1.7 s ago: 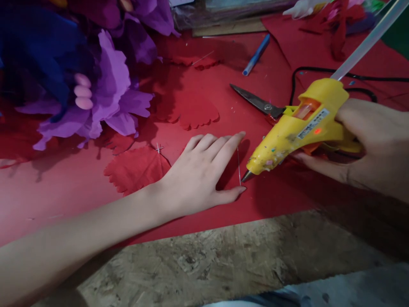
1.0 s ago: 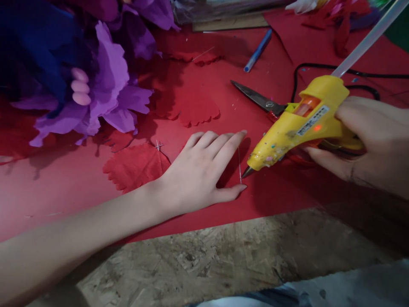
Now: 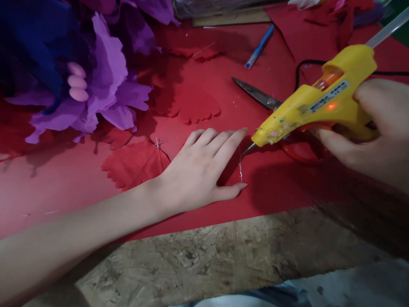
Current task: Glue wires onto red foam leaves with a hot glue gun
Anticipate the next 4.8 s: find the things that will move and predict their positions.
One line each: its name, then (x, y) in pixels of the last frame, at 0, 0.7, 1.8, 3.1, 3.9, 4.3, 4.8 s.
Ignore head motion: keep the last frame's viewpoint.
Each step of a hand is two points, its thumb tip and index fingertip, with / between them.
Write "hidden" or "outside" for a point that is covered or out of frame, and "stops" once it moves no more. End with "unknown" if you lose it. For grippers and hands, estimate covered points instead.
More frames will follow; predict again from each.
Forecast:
yellow hot glue gun: (324, 99) (319, 102) (318, 110) (320, 103) (321, 95) (309, 110) (311, 112)
right hand: (317, 124)/(321, 117) (296, 134)/(321, 113) (299, 145)/(315, 114) (291, 143)/(319, 116) (286, 131)/(319, 106) (288, 146)/(316, 117) (288, 144)/(313, 118)

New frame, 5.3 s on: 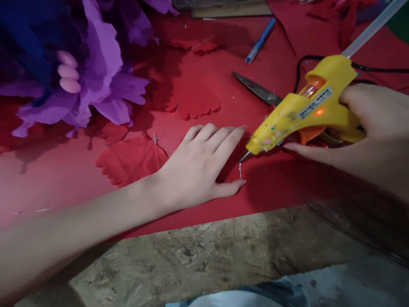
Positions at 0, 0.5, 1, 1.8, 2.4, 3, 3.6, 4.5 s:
yellow hot glue gun: (311, 106) (317, 94) (325, 91) (310, 113) (314, 99) (318, 102) (324, 98) (406, 35)
left hand: (244, 179)/(242, 131) (244, 180)/(243, 132) (244, 181)/(243, 131) (242, 179)/(242, 132) (243, 179)/(242, 133) (244, 181)/(242, 133) (245, 182)/(242, 133) (215, 143)/(226, 100)
right hand: (288, 141)/(319, 120) (281, 132)/(322, 117) (287, 135)/(322, 105) (291, 151)/(311, 118) (288, 139)/(324, 116) (291, 140)/(322, 110) (299, 130)/(329, 100) outside/(368, 89)

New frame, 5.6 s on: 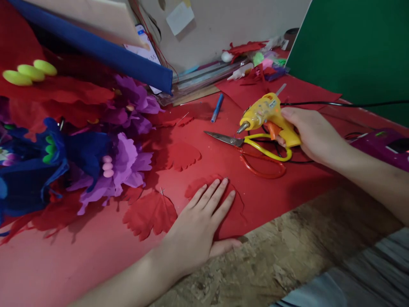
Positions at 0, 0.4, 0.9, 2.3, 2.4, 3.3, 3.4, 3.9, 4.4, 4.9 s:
yellow hot glue gun: (268, 114) (265, 115) (270, 101) (270, 114) stops
red foam leaf with wire: (217, 205) (217, 205) (217, 205) (217, 205) (217, 205) (211, 193) (211, 194) (211, 198) (190, 183) (184, 184)
left hand: (243, 248)/(236, 194) (241, 246)/(238, 196) (238, 241)/(235, 193) (213, 189)/(214, 191) (212, 188)/(213, 190) (207, 174)/(205, 180) (208, 176)/(207, 179) (210, 178)/(210, 181) (187, 162)/(186, 164) (180, 161)/(178, 161)
right hand: (276, 113)/(275, 131) (273, 115)/(274, 131) (272, 127)/(273, 109) (228, 157)/(220, 158) (225, 158)/(217, 157) (211, 182)/(216, 187) (212, 183)/(217, 188) (212, 187)/(228, 192) (220, 182)/(226, 186) (228, 144)/(228, 150)

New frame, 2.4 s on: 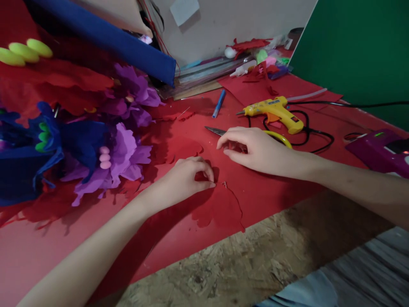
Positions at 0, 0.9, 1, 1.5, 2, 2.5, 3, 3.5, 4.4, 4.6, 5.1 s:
red foam leaf with wire: (218, 206) (212, 186) (213, 187) (212, 191) (192, 175) (187, 174) (200, 184) (203, 189) (207, 198) stops
left hand: (212, 182)/(213, 185) (208, 168)/(206, 173) (210, 169)/(208, 173) (211, 172)/(211, 174) (188, 154)/(187, 156) (182, 152)/(180, 152) (197, 163)/(195, 166) (202, 169)/(199, 171) (207, 176)/(206, 179) (205, 174)/(204, 176) (204, 174)/(203, 175)
right hand: (227, 152)/(218, 152) (212, 176)/(216, 181) (213, 177)/(217, 182) (213, 181)/(229, 186) (221, 175)/(227, 181) (231, 138)/(230, 145) (234, 129)/(240, 145) (228, 171)/(222, 171) (223, 173)/(221, 173) (227, 188)/(240, 192) (224, 159)/(236, 176)

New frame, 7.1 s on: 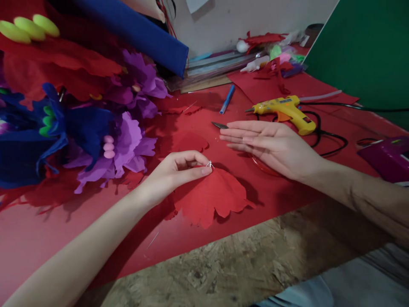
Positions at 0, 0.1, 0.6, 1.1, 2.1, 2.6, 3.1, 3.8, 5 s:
red foam leaf with wire: (211, 196) (211, 197) (211, 196) (210, 199) (209, 194) (210, 195) (205, 189) (205, 194) (205, 194)
left hand: (213, 172)/(210, 173) (213, 173)/(209, 172) (214, 172)/(210, 174) (214, 174)/(210, 176) (212, 171)/(208, 173) (212, 171)/(208, 173) (210, 170)/(208, 174) (218, 132)/(220, 139) (218, 129)/(220, 129)
right hand: (240, 141)/(230, 127) (238, 146)/(230, 128) (234, 152)/(234, 130) (200, 112)/(193, 88) (222, 116)/(213, 97) (214, 121)/(212, 104) (211, 121)/(203, 103) (211, 105)/(200, 94) (207, 91)/(199, 99)

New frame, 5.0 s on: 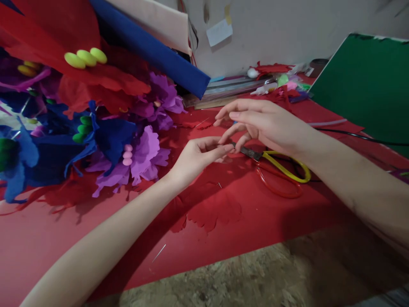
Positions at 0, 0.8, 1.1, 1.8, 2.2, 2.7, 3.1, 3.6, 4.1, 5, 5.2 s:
red foam leaf with wire: (215, 208) (215, 208) (215, 208) (215, 208) (215, 208) (215, 208) (215, 208) (215, 208) (215, 208) (212, 189) (220, 174)
left hand: (232, 148)/(234, 148) (229, 151)/(235, 151) (235, 153)/(230, 162) (230, 146)/(229, 157) (220, 149)/(213, 161) (224, 141)/(210, 154) (216, 127)/(218, 115) (207, 193)/(200, 184) (197, 190)/(199, 194) (210, 179)/(209, 189) (208, 178)/(206, 190)
right hand: (227, 116)/(219, 122) (239, 101)/(233, 110) (233, 125)/(225, 132) (232, 131)/(224, 139) (235, 175)/(236, 177) (229, 195)/(222, 187) (230, 194)/(223, 188) (231, 193)/(226, 186) (216, 192)/(218, 187) (203, 175)/(206, 173) (208, 158)/(214, 157)

